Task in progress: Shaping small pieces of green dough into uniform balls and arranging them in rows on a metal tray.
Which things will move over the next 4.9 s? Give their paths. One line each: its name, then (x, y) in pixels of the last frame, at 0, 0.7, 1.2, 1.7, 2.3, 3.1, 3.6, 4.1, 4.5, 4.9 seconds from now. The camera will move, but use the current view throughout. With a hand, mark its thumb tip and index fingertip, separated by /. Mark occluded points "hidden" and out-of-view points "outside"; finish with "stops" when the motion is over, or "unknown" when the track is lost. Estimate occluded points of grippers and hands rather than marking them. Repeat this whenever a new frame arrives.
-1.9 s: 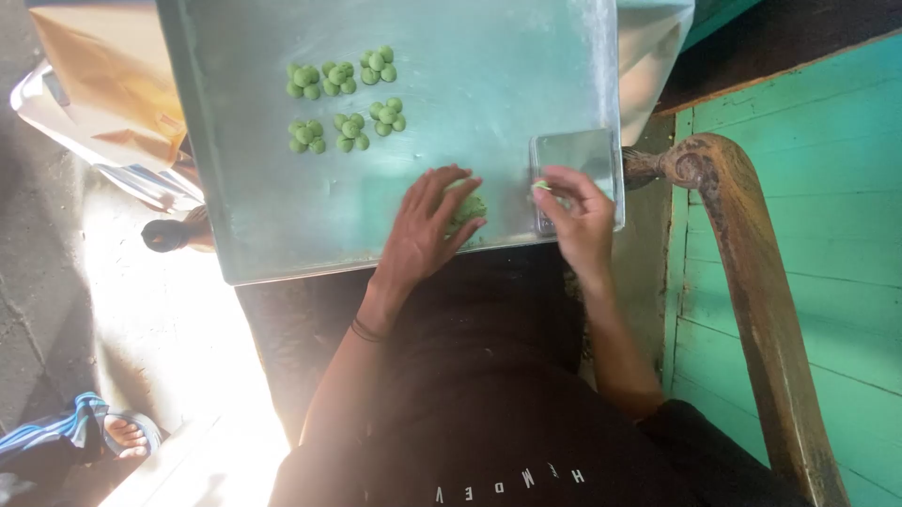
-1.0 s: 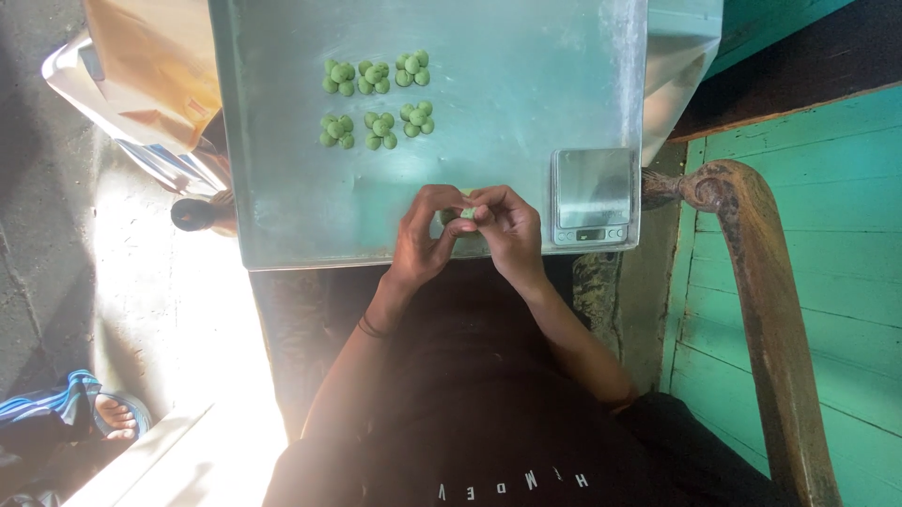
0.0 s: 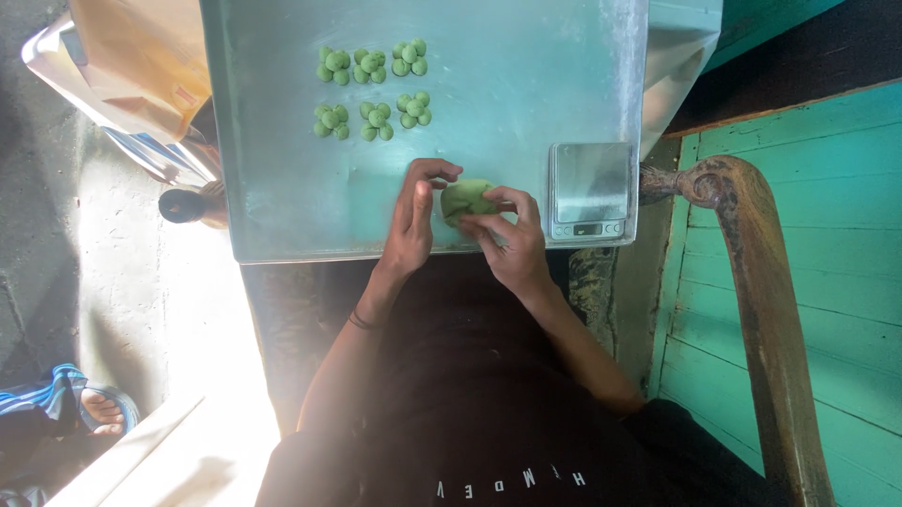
left hand: (418, 183)/(457, 170) (443, 176)/(461, 171) (401, 169)/(420, 157) (400, 170)/(418, 160) (333, 82)/(337, 43) (328, 21)/outside (336, 83)/(334, 39) (337, 114)/(332, 83) (371, 101)/(347, 58) (359, 23)/(370, 11)
right hand: (464, 224)/(466, 218) (433, 213)/(452, 163) (424, 173)/(447, 187) (426, 172)/(442, 203) (388, 71)/(380, 51) (384, 17)/outside (392, 64)/(367, 39) (402, 78)/(385, 68) (415, 81)/(407, 59) (363, 142)/(372, 23)

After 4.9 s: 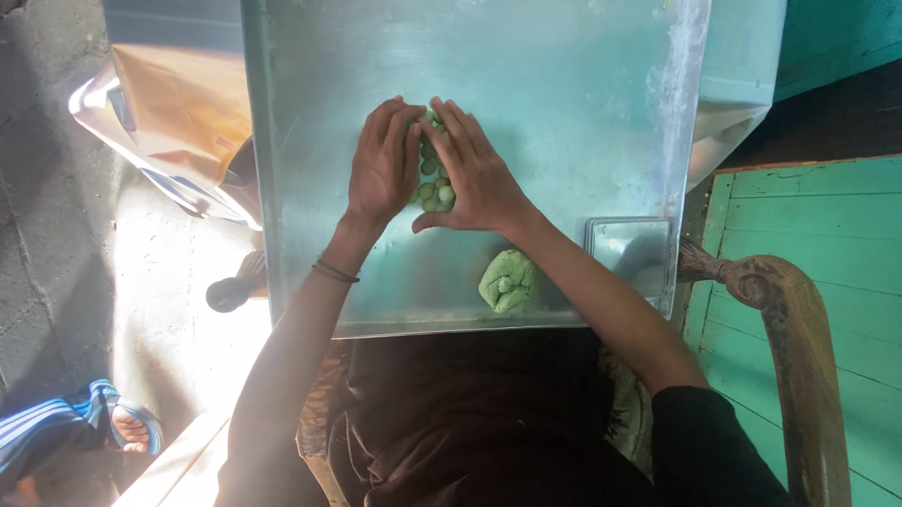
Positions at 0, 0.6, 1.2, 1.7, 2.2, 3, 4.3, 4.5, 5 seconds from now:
left hand: (411, 128)/(421, 113) (418, 87)/(425, 61) (372, 107)/(369, 57) (380, 120)/(367, 82) (362, 106)/(362, 55) (376, 111)/(362, 65) stops
right hand: (407, 232)/(422, 122) (416, 132)/(419, 70) (413, 141)/(437, 56) (422, 129)/(439, 68) (427, 121)/(441, 71) (435, 113)/(438, 79) (390, 85)/(390, 49) (404, 105)/(411, 66) (406, 96)/(417, 32)

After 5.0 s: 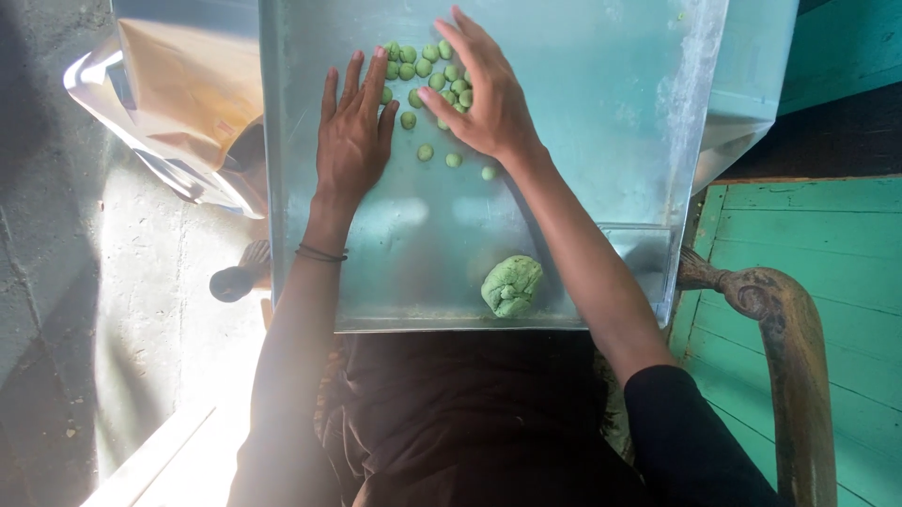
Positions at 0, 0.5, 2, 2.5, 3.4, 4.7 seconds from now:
green dough ball: hidden hidden (535, 236) (432, 76) (407, 55) (434, 61)
left hand: (393, 100)/(381, 55) (389, 100)/(383, 54) (436, 284)/(438, 270) (383, 86)/(380, 74) (389, 73)/(394, 37) (416, 90)/(414, 80)
right hand: (421, 88)/(437, 24) (421, 172)/(427, 130) (529, 250)/(523, 233) (432, 88)/(431, 69) (410, 80)/(405, 41) (433, 71)/(439, 58)

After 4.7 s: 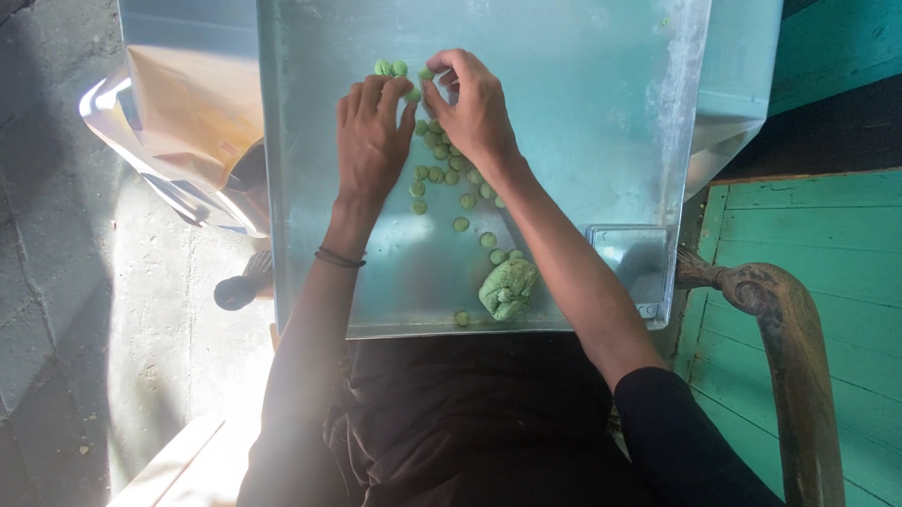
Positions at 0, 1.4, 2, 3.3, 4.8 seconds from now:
left hand: (409, 101)/(406, 91) (392, 95)/(401, 64) (368, 120)/(380, 100) (399, 110)/(386, 66) (406, 84)/(407, 58)
right hand: (425, 82)/(430, 69) (417, 96)/(416, 47) (417, 133)/(420, 129) (421, 82)/(425, 55) (427, 94)/(420, 54)

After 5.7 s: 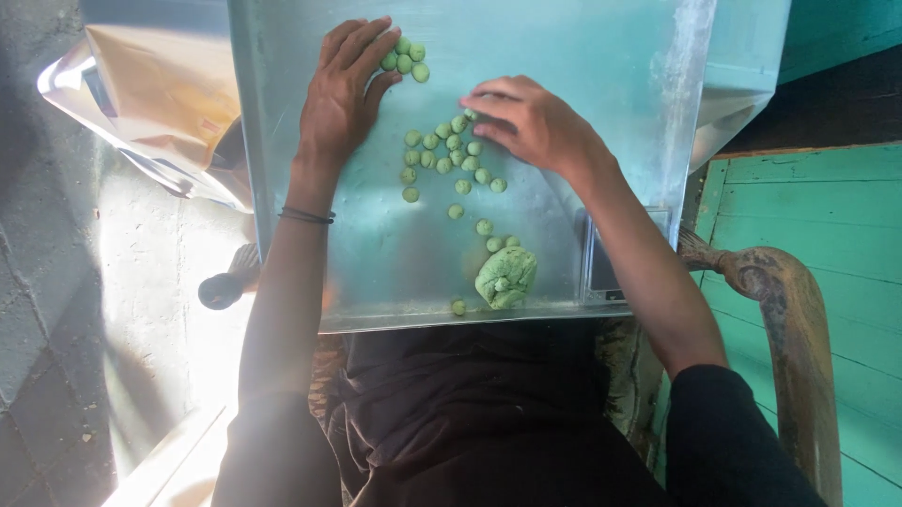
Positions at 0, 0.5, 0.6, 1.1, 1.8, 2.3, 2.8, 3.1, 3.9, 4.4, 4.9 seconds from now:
green dough ball: hidden (452, 105) (442, 104) (432, 90) (442, 47) (431, 41) (431, 43) (432, 42) (433, 50) stops
green dough ball: hidden hidden hidden hidden hidden hidden hidden hidden (444, 133) (455, 45) (447, 47)
left hand: (399, 70)/(396, 33) (429, 90)/(411, 34) (434, 90)/(415, 32) (426, 73)/(419, 34) (422, 74)/(416, 34) (422, 73)/(416, 29) (422, 71)/(418, 32) (425, 68)/(420, 36) (431, 77)/(422, 29) (435, 74)/(429, 36) (434, 70)/(429, 38)
right hand: (480, 132)/(463, 104) (461, 114)/(453, 96) (453, 117)/(431, 85) (439, 101)/(429, 86) (441, 53)/(449, 48) (436, 73)/(437, 32) (435, 68)/(433, 34) (432, 69)/(434, 36) (444, 149)/(443, 130) (451, 56)/(457, 43) (449, 74)/(449, 40)

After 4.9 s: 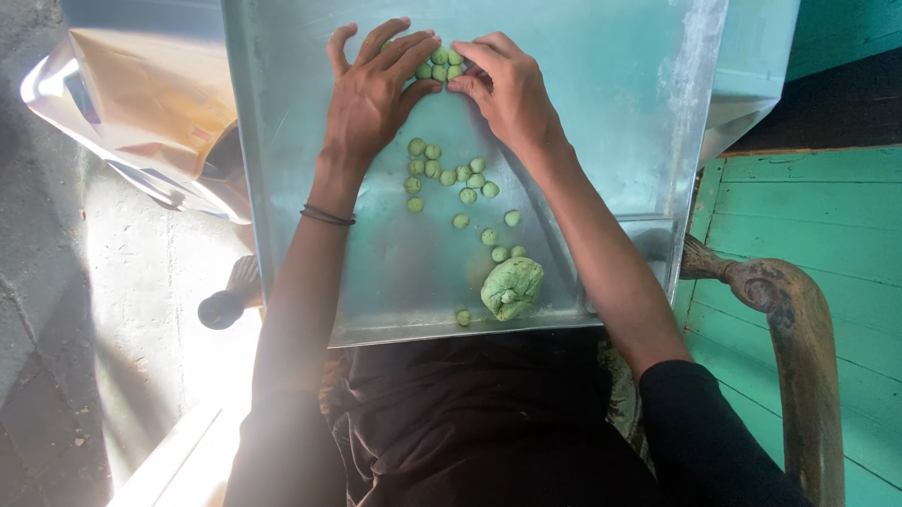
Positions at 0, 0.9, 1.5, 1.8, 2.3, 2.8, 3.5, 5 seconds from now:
green dough ball: (416, 146) (416, 146) (419, 140) (476, 81) stops
left hand: (438, 76)/(434, 44) (434, 85)/(425, 32) (417, 76)/(415, 30) (416, 78)/(411, 35) (417, 78)/(412, 35) (421, 71)/(414, 33) (421, 68)/(416, 32) (321, 37)/outside
right hand: (454, 80)/(454, 45) (441, 160)/(429, 129) (421, 144)/(434, 151) (473, 87)/(476, 76) (475, 79)/(478, 52) (471, 87)/(474, 47) (466, 94)/(485, 28) (463, 112)/(469, 95)

